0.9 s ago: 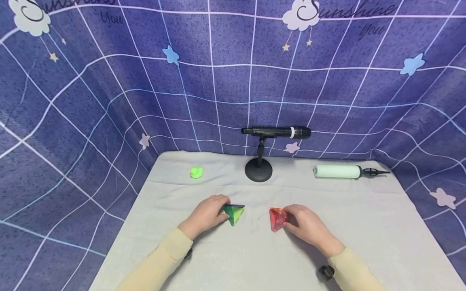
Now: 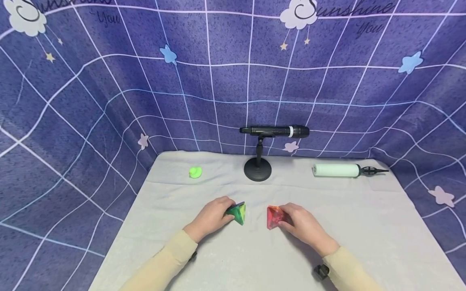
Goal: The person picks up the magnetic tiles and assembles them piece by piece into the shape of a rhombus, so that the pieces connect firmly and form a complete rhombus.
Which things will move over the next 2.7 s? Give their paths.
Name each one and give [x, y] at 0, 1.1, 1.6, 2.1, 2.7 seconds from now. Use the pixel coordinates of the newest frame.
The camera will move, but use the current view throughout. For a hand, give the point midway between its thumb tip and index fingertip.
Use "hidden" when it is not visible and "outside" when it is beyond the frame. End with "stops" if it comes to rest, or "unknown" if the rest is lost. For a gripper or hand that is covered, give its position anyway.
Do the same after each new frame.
green magnetic tile piece: [237, 213] [249, 215] stops
red magnetic tile piece: [274, 217] [264, 214] [264, 214] [263, 214] [260, 214]
left hand: [231, 211] [241, 213] stops
right hand: [273, 217] [263, 214] [263, 214] [260, 212] [256, 211]

